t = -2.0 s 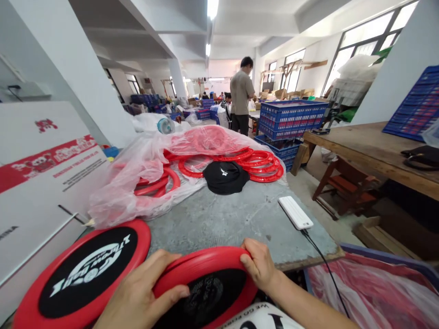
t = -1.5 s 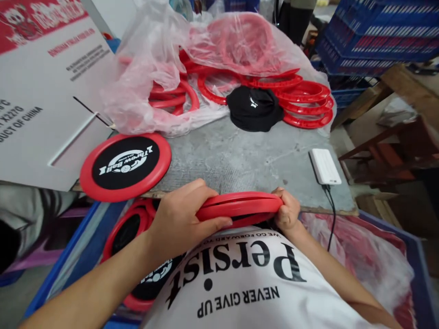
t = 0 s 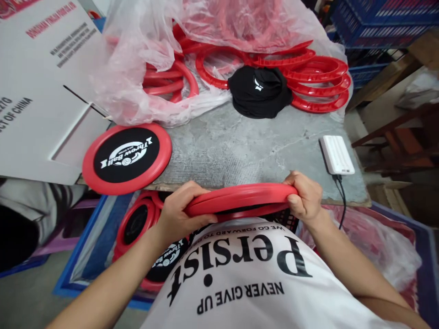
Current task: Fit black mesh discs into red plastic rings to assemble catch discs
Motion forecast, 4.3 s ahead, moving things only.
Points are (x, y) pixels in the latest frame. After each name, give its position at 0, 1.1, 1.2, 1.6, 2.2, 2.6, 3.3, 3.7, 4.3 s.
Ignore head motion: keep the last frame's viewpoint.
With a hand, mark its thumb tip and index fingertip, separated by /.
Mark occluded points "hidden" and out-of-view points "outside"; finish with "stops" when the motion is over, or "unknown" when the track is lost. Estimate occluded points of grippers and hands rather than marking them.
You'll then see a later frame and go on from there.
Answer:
assembled red and black catch disc: (240, 201) (241, 203) (242, 200) (242, 206) (238, 201) (259, 187) (220, 161) (224, 98) (206, 99)
left hand: (218, 213)/(210, 199) (231, 214)/(230, 194) (226, 211)/(224, 194) (227, 221)/(223, 204) (221, 209)/(214, 197) (258, 190)/(234, 185) (185, 161)/(168, 161) (222, 106)/(200, 108) (159, 131)/(151, 130)
right hand: (290, 198)/(284, 192) (264, 206)/(267, 195) (282, 200)/(278, 193) (283, 218)/(271, 188) (294, 196)/(283, 193) (287, 195)/(279, 175) (278, 130)/(260, 142) (262, 92)/(248, 87) (289, 34)/(271, 70)

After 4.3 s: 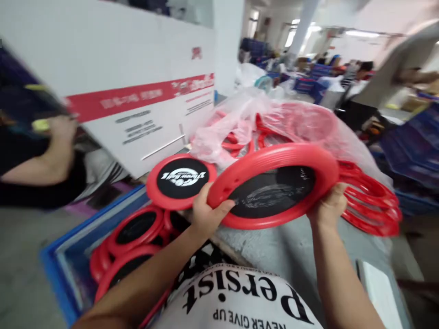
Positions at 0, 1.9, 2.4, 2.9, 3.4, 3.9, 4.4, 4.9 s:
glossy red ring with pegs: (334, 162) (334, 162) (334, 162) (334, 162) (331, 161) (320, 159) (325, 154) (334, 160)
right hand: (352, 181)/(328, 188) (245, 249)/(240, 250) (246, 249)/(241, 252) (282, 210)/(278, 212) (343, 175)/(345, 171) (332, 170)/(330, 166) (349, 163)/(348, 160) (370, 170)/(360, 163)

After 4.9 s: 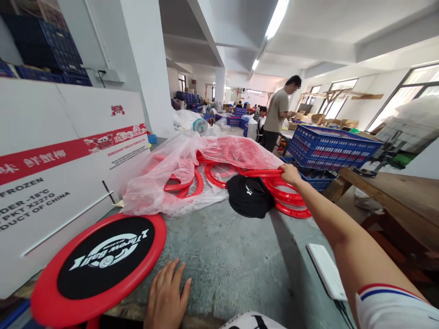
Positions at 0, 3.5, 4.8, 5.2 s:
glossy red ring with pegs: (263, 173) (224, 249) stops
left hand: (185, 278)/(184, 264) outside outside/(253, 320) outside/(256, 317)

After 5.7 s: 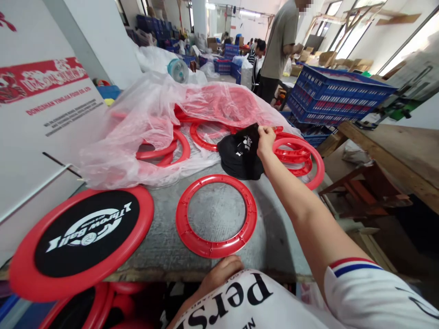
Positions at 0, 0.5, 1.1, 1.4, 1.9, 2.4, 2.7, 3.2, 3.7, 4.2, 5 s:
black mesh disc with white logo: (245, 148) (250, 152) (265, 162) (229, 233) (199, 262) (219, 261) (235, 259) (239, 233) (233, 226) (220, 207) (218, 201)
left hand: (243, 277)/(248, 268) (232, 269)/(240, 250) (226, 206)/(252, 213) (217, 213)/(226, 212) (206, 248)/(198, 239) (221, 254)/(216, 236) (221, 276)/(221, 256) (218, 218)/(215, 193) (224, 217)/(231, 208) (214, 187)/(214, 186) (208, 179)/(208, 182)

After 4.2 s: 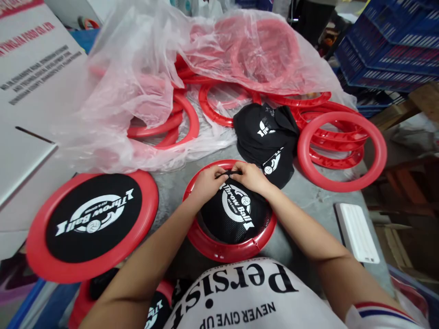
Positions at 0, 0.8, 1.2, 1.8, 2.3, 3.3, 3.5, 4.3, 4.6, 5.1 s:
black mesh disc with white logo: (233, 207) (231, 200) (230, 199) (231, 196) (230, 194) (232, 202) stops
left hand: (226, 177)/(227, 176) (220, 165)/(219, 168) (219, 163)/(219, 168) (218, 160)/(219, 164) (235, 209)/(235, 208) (234, 236)/(236, 236) (234, 245)/(235, 248) (234, 249)/(235, 253) stops
right hand: (232, 176)/(233, 175) (229, 164)/(228, 167) (229, 163)/(229, 167) (234, 164)/(230, 164) (241, 219)/(242, 220) (241, 235)/(240, 237) (243, 242)/(242, 245) (243, 244)/(244, 246) stops

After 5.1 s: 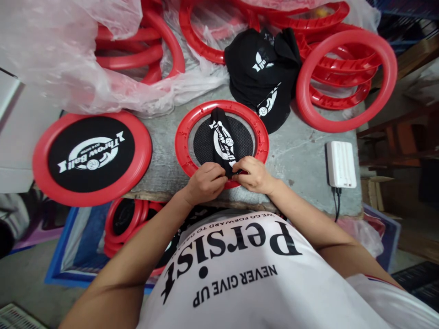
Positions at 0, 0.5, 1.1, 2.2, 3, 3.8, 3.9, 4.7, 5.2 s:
glossy red ring with pegs: (222, 145) (222, 145) (222, 145) (236, 174) (239, 175) (242, 165) stops
black mesh disc with white logo: (223, 142) (223, 142) (224, 143) (237, 164) stops
left hand: (225, 181)/(228, 184) (224, 181)/(226, 184) (205, 155)/(210, 152) (216, 172)/(217, 173) (230, 137)/(232, 134) (225, 133)/(227, 133) (225, 132)/(227, 133) (224, 127)/(227, 131) (224, 125)/(226, 127)
right hand: (234, 177)/(235, 181) (234, 178)/(235, 182) (237, 173)/(237, 175) (244, 137)/(242, 135) (245, 133)/(242, 133) (236, 132)/(235, 132) (234, 132)/(233, 129) (234, 126)/(234, 132) (239, 125)/(234, 122)

